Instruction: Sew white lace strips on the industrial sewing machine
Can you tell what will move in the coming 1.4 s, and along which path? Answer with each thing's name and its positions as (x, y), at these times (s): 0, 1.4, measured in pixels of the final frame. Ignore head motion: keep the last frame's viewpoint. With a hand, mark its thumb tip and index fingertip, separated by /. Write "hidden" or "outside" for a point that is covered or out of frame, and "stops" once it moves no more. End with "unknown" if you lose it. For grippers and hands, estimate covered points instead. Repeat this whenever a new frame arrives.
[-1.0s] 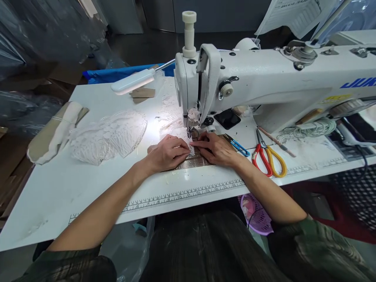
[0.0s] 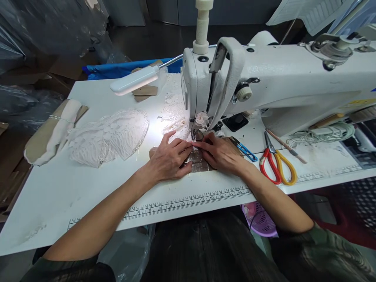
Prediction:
left hand: (191, 161)/(195, 152) (193, 158)/(192, 139)
right hand: (202, 152)/(192, 145) (207, 152)/(204, 143)

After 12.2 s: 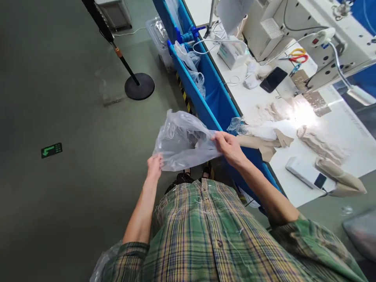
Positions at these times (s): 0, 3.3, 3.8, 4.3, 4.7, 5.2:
clear plastic bag: (185, 143) (179, 152) (164, 155) (200, 156) (258, 157) (258, 157)
bundle of white lace pieces: hidden hidden (188, 155) (273, 189) (311, 194) (295, 181)
left hand: (166, 150)/(170, 155) (149, 151)/(151, 151) (147, 157)/(145, 155) unknown

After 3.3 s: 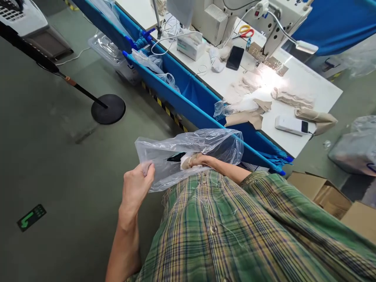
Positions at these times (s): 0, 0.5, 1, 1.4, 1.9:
clear plastic bag: (182, 155) (166, 166) (203, 150) (259, 126) (259, 126)
bundle of white lace pieces: hidden (190, 155) (278, 151) (308, 141) (290, 136)
left hand: (150, 167)/(152, 167) (149, 176)/(146, 175) unknown

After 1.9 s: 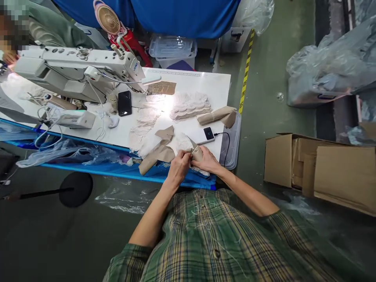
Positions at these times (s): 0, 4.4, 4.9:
bundle of white lace pieces: (196, 161) (182, 148) (176, 144)
white and black power bank: (203, 136) (217, 89) (209, 89)
left hand: (188, 158)/(191, 159) (182, 135)/(187, 139) (179, 142)/(179, 136)
right hand: (190, 163)/(194, 150) (210, 94)/(221, 88) (203, 103)/(210, 100)

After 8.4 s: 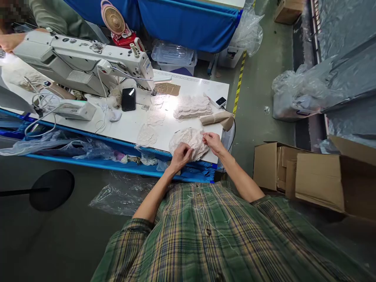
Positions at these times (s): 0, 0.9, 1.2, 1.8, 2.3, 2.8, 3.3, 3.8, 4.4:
left hand: (192, 148)/(189, 152) (196, 152)/(189, 147) (182, 140)/(182, 145) (169, 145)/(169, 145) (170, 146)/(170, 146) (174, 149)/(173, 146) (170, 149)/(170, 144) (176, 149)/(171, 152) (181, 149)/(174, 152)
right hand: (200, 134)/(201, 137) (193, 138)/(195, 135) (195, 131)/(193, 131) (202, 142)/(205, 142) (190, 136)/(193, 139) (205, 134)/(205, 136) (203, 139)/(203, 142) (204, 135)/(207, 141) (190, 135)/(191, 135)

